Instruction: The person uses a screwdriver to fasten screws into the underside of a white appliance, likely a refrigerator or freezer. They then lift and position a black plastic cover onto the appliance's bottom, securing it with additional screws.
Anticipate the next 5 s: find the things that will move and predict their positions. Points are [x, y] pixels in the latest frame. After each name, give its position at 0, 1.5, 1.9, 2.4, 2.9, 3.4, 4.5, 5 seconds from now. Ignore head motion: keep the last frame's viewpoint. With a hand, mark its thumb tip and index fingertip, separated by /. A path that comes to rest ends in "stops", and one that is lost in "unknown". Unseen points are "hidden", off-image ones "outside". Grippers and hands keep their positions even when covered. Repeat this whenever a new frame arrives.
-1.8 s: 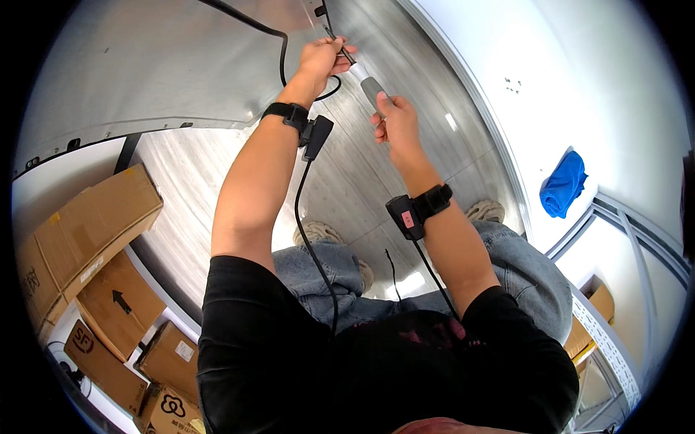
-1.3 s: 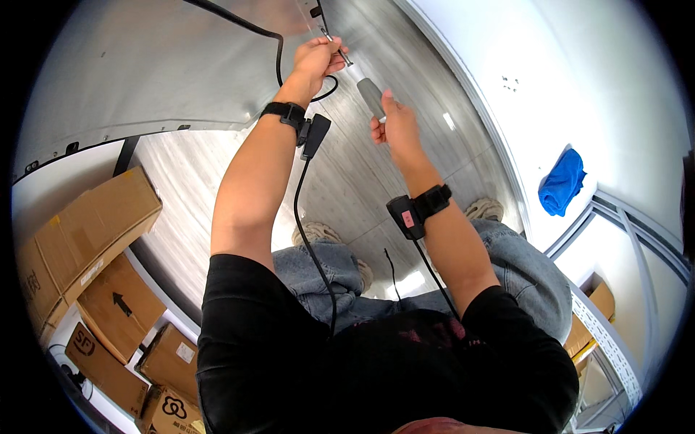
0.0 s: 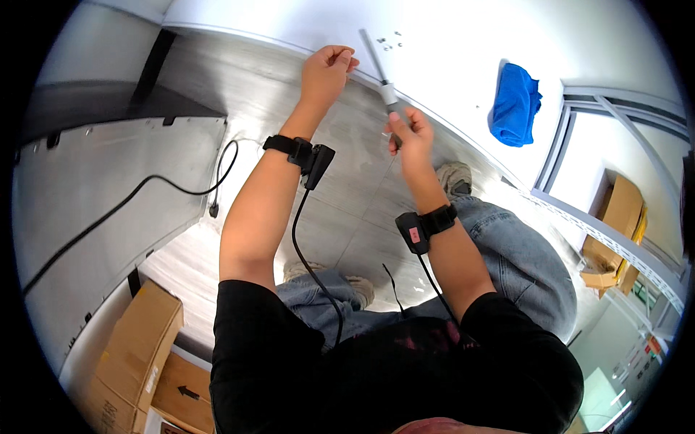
gray and white screwdriver: [388, 93] [266, 181] [239, 215] [222, 243] [221, 245] [222, 236] [213, 240] [209, 241]
small metal screw: hidden [201, 185] [190, 231] [184, 256] [191, 240] [182, 227] [174, 222] [173, 223]
left hand: [350, 53]/[352, 54] [195, 183]/[201, 182] [183, 231]/[188, 228] [178, 255]/[183, 253] [184, 242]/[190, 236] [179, 232]/[184, 226] [171, 226]/[174, 215] [171, 227]/[173, 217]
right hand: [393, 112]/[394, 114] [283, 192]/[288, 180] [257, 221]/[258, 210] [237, 248]/[237, 237] [241, 250]/[233, 239] [233, 243]/[240, 237] [219, 250]/[228, 247] [213, 250]/[223, 251]

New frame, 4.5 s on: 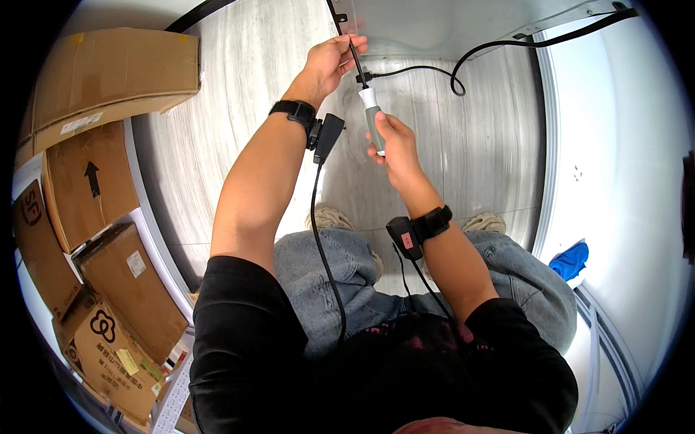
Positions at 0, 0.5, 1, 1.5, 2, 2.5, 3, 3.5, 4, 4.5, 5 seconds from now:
left hand: [343, 37]/[355, 35] [342, 36]/[353, 35] [342, 41]/[351, 37] [344, 40]/[353, 35] [348, 43]/[353, 38] [353, 44]/[356, 40] [359, 44]/[359, 41] [362, 48]/[363, 43] stops
right hand: [378, 113]/[370, 119] [377, 107]/[366, 117] [370, 116]/[370, 121] [368, 120]/[364, 125] [372, 116]/[362, 123] [358, 126]/[380, 126] [350, 115]/[367, 118] [365, 109]/[362, 118] [368, 109]/[378, 111] [378, 105]/[375, 113] [369, 109]/[368, 115]

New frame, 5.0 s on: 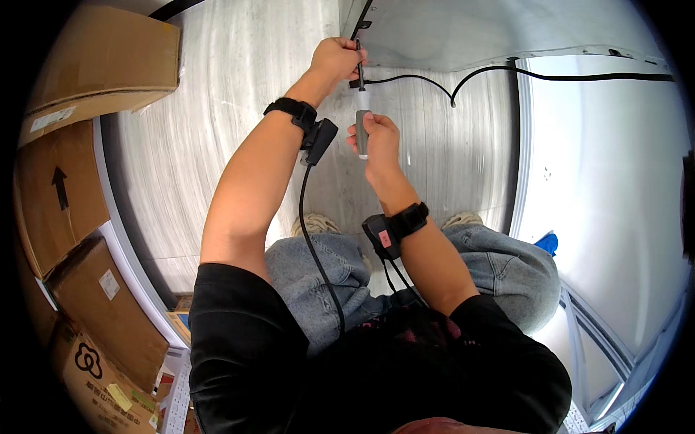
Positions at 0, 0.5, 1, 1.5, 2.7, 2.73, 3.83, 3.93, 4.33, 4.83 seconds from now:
gray and white screwdriver: [362, 99] [363, 99] [362, 101] [361, 100] [554, 168] [563, 170] [546, 180] [538, 167] [498, 136] [463, 105]
small metal screw: hidden hidden hidden hidden hidden hidden [526, 137] [511, 121] [441, 104] [386, 83]
left hand: [360, 53]/[361, 52] [363, 54]/[365, 56] [364, 54]/[363, 53] [363, 54]/[363, 48] [527, 164]/[525, 161] [529, 167]/[526, 163] [525, 133]/[527, 138] [509, 117]/[512, 124] [437, 100]/[442, 106] [379, 75]/[387, 82]
right hand: [365, 113]/[361, 119] [363, 116]/[359, 122] [365, 120]/[358, 129] [375, 119]/[362, 125] [556, 186]/[557, 182] [563, 189]/[564, 186] [548, 195]/[551, 189] [542, 182]/[545, 176] [510, 152]/[514, 145] [483, 119]/[485, 106]

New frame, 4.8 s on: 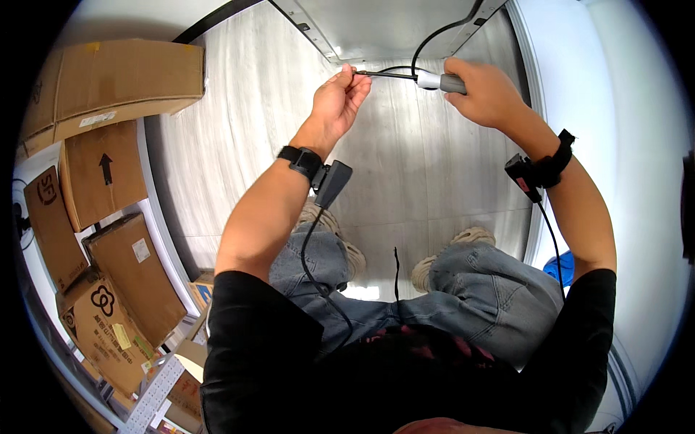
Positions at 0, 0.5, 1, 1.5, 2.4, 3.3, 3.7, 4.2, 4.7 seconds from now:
gray and white screwdriver: [427, 80] [353, 112] [345, 105] stops
small metal screw: [354, 73] [319, 75] [335, 64] [335, 63] [332, 63] hidden hidden hidden hidden
left hand: [345, 66]/[354, 72] [318, 69]/[324, 77] [330, 63]/[335, 64] [331, 60]/[335, 61] [329, 62]/[332, 63] [341, 78]/[344, 83] [343, 78]/[344, 84] [342, 80]/[346, 86] [345, 81]/[348, 90]
right hand: [452, 93]/[454, 79] [361, 130]/[379, 121] [346, 117]/[349, 123] [344, 120]/[350, 121] [339, 121]/[347, 123] [335, 121]/[349, 116] [334, 118]/[352, 118] [335, 118]/[353, 116] [336, 114]/[353, 111]

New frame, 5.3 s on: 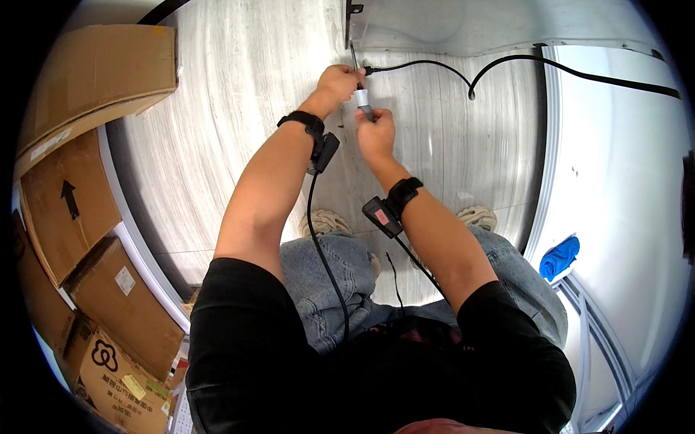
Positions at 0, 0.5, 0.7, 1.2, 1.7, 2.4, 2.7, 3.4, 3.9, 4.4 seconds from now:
right hand: [359, 110]/[369, 116] [361, 109]/[369, 115] [359, 113]/[370, 116] [364, 118]/[379, 110] [368, 115]/[380, 113] [372, 110]/[380, 114] [367, 110]/[380, 112] [371, 114]/[376, 115] [378, 108]/[374, 116] [361, 118]/[378, 115]

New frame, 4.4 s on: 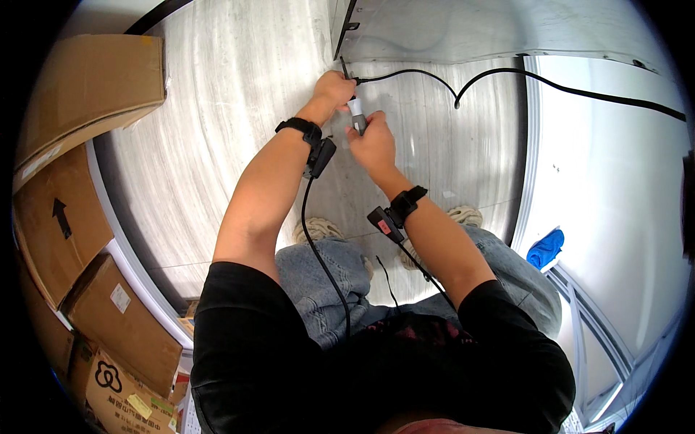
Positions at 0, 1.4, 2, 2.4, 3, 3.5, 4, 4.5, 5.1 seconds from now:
gray and white screwdriver: [354, 106] [356, 107] [351, 108] [358, 125] [540, 178] [546, 207] [537, 215] [536, 181] [495, 128]
small metal screw: hidden hidden hidden hidden hidden hidden hidden [523, 131] [451, 89]
left hand: [355, 83]/[352, 89] [356, 81]/[356, 89] [354, 80]/[348, 86] [358, 87]/[358, 88] [518, 154]/[508, 157] [545, 165]/[541, 159] [540, 159]/[540, 154] [522, 129]/[521, 129] [446, 83]/[453, 84]
right hand: [351, 128]/[367, 124] [353, 138]/[370, 117] [348, 135]/[361, 123] [361, 150]/[364, 142] [551, 196]/[548, 181] [554, 222]/[551, 218] [541, 232]/[539, 227] [542, 198]/[541, 193] [509, 142]/[509, 136]

